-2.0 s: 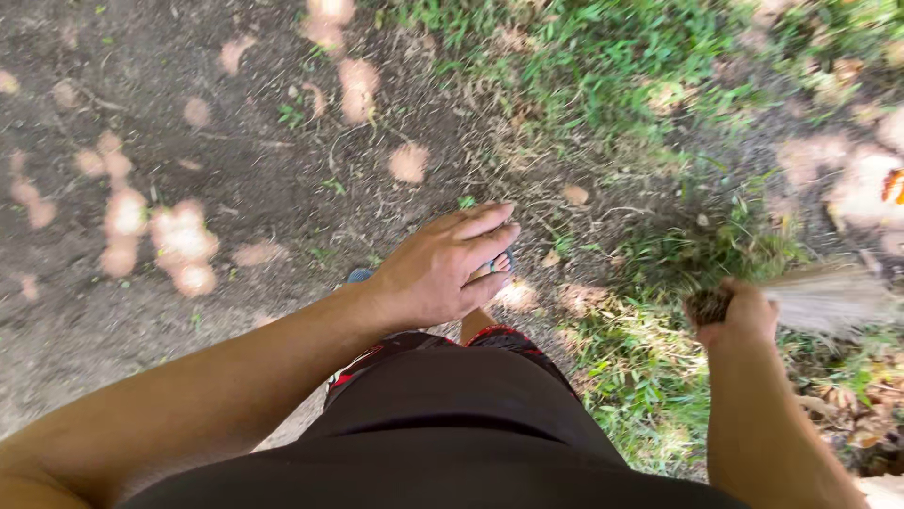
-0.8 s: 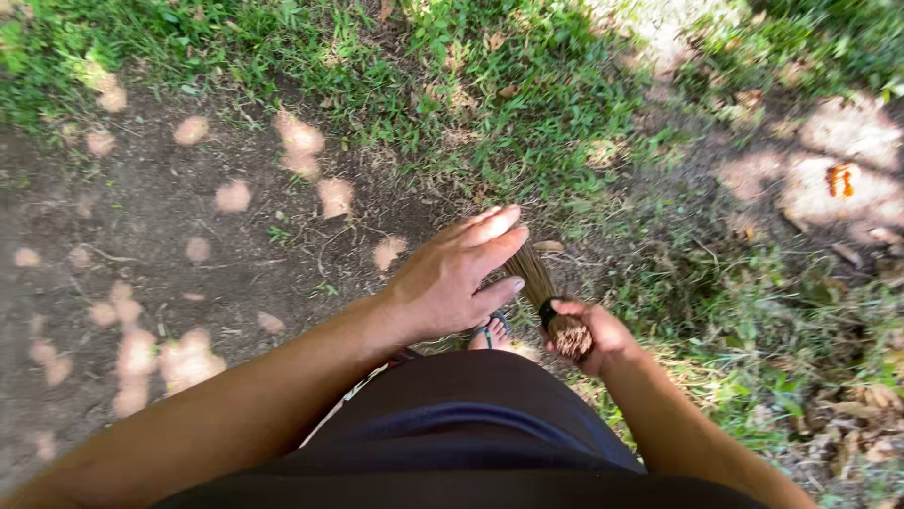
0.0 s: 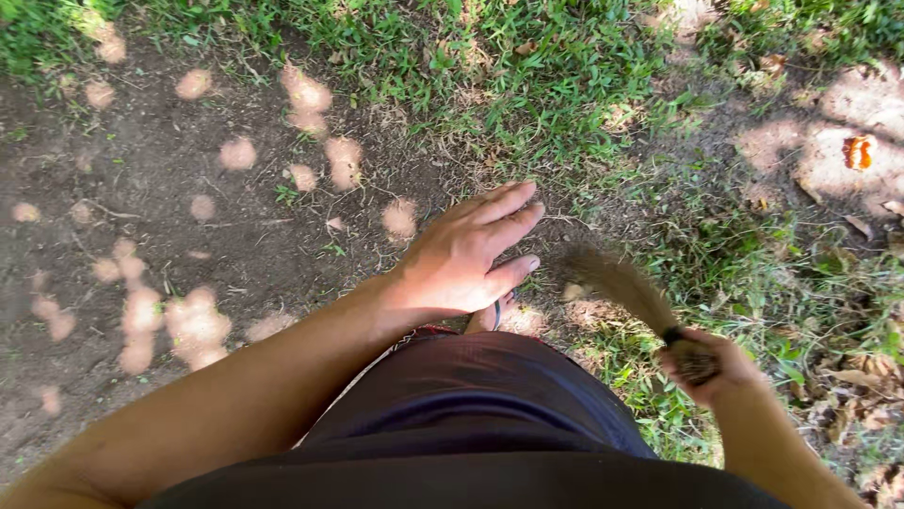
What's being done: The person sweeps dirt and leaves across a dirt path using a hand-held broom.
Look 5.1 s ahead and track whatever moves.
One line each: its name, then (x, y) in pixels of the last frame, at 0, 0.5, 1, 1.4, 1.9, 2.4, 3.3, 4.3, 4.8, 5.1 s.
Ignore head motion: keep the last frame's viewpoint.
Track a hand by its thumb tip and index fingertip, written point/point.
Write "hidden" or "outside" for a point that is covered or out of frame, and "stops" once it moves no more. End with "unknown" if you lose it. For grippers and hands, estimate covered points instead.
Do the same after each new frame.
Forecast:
stick broom: (643, 304) (606, 372) outside outside outside outside outside outside outside outside
pile of grass clippings and dry leaves: (749, 297) (749, 297) outside outside outside (830, 360) stops
left hand: (529, 267)/(536, 206) (492, 428)/(493, 364) outside outside outside outside outside outside outside outside
right hand: (686, 331)/(673, 334) (632, 410)/(624, 402) outside/(766, 505) outside outside outside outside outside outside outside

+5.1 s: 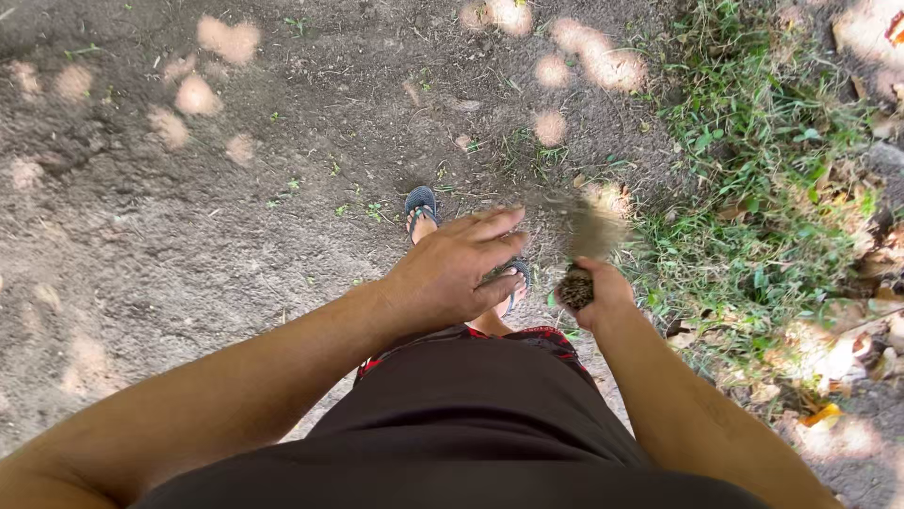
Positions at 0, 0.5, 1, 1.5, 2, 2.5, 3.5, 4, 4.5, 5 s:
stick broom: (589, 243) (480, 146) (600, 149) (435, 45) (712, 125) (627, 84) outside outside outside outside
pile of grass clippings and dry leaves: (756, 184) (756, 184) (756, 184) (756, 184) (756, 184) (756, 184) (756, 184) (756, 184) outside (897, 240)
left hand: (516, 286)/(524, 238) (499, 249)/(511, 199) (431, 122)/(449, 66) (480, 80)/(507, 24) (599, 43)/outside (648, 58)/outside outside outside outside outside
right hand: (580, 261)/(580, 265) (498, 158)/(495, 172) (584, 153)/(580, 159) (476, 66)/(461, 60) (673, 127)/(669, 133) (644, 107)/(635, 121) (785, 22)/(770, 39) outside outside outside

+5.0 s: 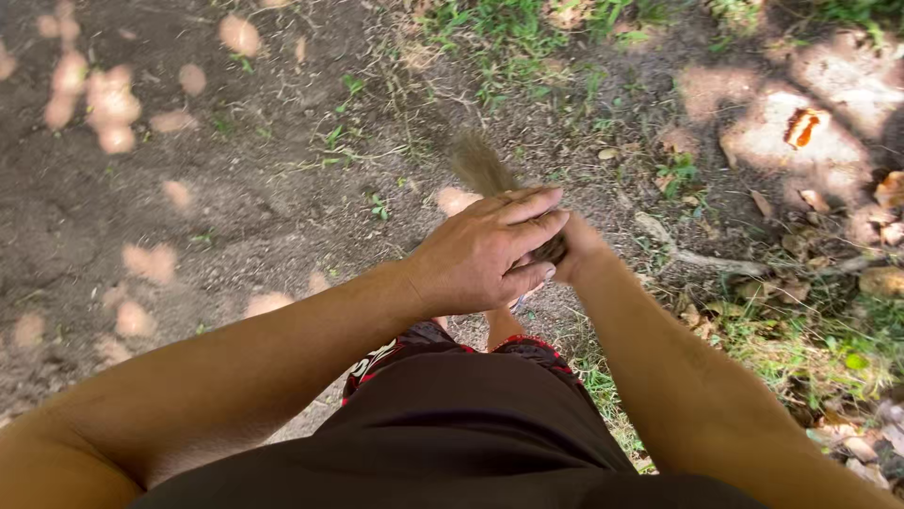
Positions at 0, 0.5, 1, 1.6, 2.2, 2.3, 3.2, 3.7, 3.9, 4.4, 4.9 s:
stick broom: (494, 177) (732, 202) (574, 104) (640, 30) (869, 82) (794, 89) outside outside outside outside outside
left hand: (546, 274)/(559, 217) (588, 248)/(600, 187) (580, 156)/(601, 93) outside outside outside outside outside outside outside outside
right hand: (542, 201)/(523, 210) (697, 219)/(695, 219) (603, 116)/(594, 122) (652, 62)/(641, 68) (858, 105)/(846, 111) (825, 128)/(803, 136) outside outside outside outside outside

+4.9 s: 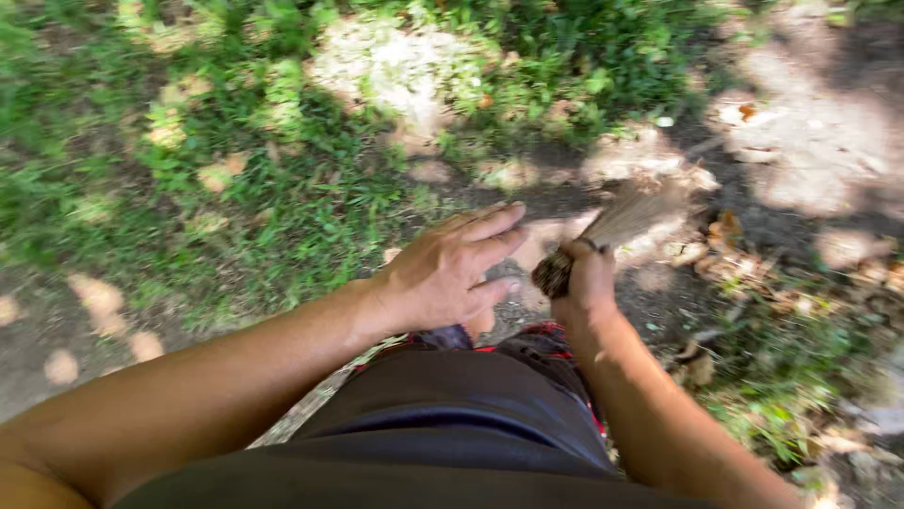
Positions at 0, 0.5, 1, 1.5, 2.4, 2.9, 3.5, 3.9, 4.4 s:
stick broom: (619, 223) (677, 248) (771, 328) outside outside (607, 391) outside (629, 504) outside
pile of grass clippings and dry leaves: (777, 353) (777, 353) (777, 353) (777, 353) (777, 353) (777, 353) (777, 353) (777, 353) outside
left hand: (508, 288)/(522, 231) (644, 299)/(661, 238) (896, 338)/outside outside outside outside (901, 471)/outside outside outside
right hand: (567, 241)/(573, 238) (717, 283)/(705, 281) (824, 382)/(806, 363) outside outside (591, 343)/(575, 339) (767, 402)/(759, 397) (620, 439)/(602, 436) (871, 469)/(865, 439)

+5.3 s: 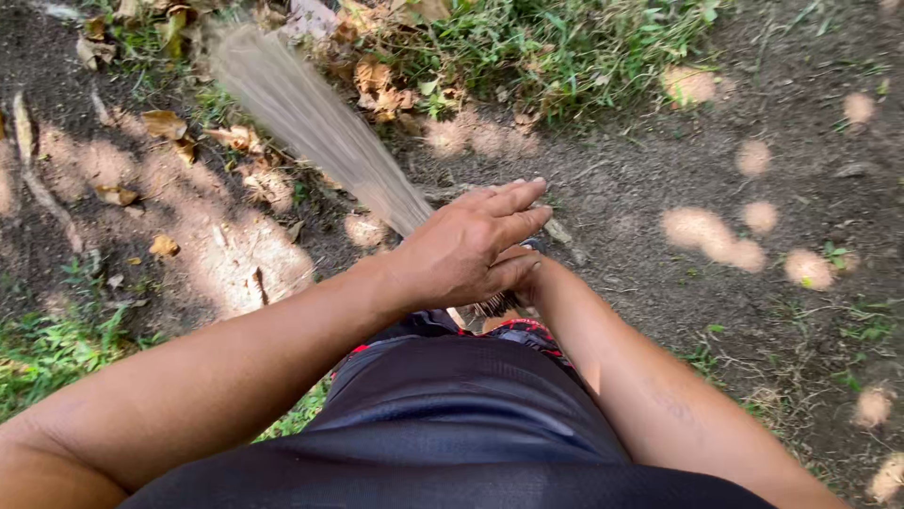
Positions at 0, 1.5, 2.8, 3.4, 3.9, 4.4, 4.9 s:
stick broom: (353, 158) (810, 239) outside outside outside outside outside
pile of grass clippings and dry leaves: (466, 42) outside outside outside outside outside outside
left hand: (525, 269)/(545, 211) (727, 180)/(751, 120) outside outside outside outside outside
right hand: (473, 260)/(453, 238) (749, 253)/(749, 260) outside (878, 189)/(876, 200) outside outside outside

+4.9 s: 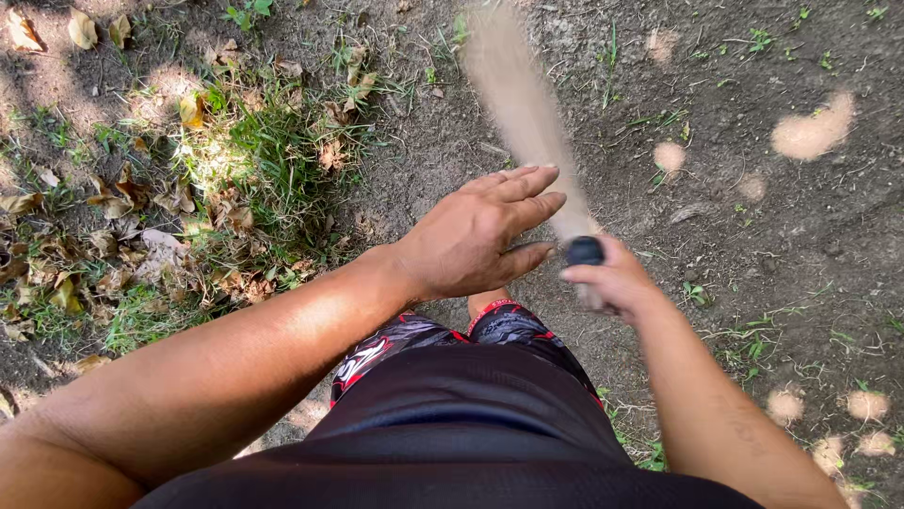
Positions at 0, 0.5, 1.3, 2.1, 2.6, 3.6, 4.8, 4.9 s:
stick broom: (540, 148) (636, 167) (659, 114) (575, 90) (261, 42) outside outside outside
left hand: (541, 254)/(557, 193) (533, 248)/(544, 192) (550, 223)/(561, 163) (337, 177)/(329, 111) (157, 67)/(137, 0) (92, 18)/outside outside outside
right hand: (567, 276)/(576, 246) (619, 224)/(632, 225) (630, 169)/(642, 168) (532, 137)/(544, 141) (355, 168)/(360, 136) (395, 52)/(410, 49) outside outside

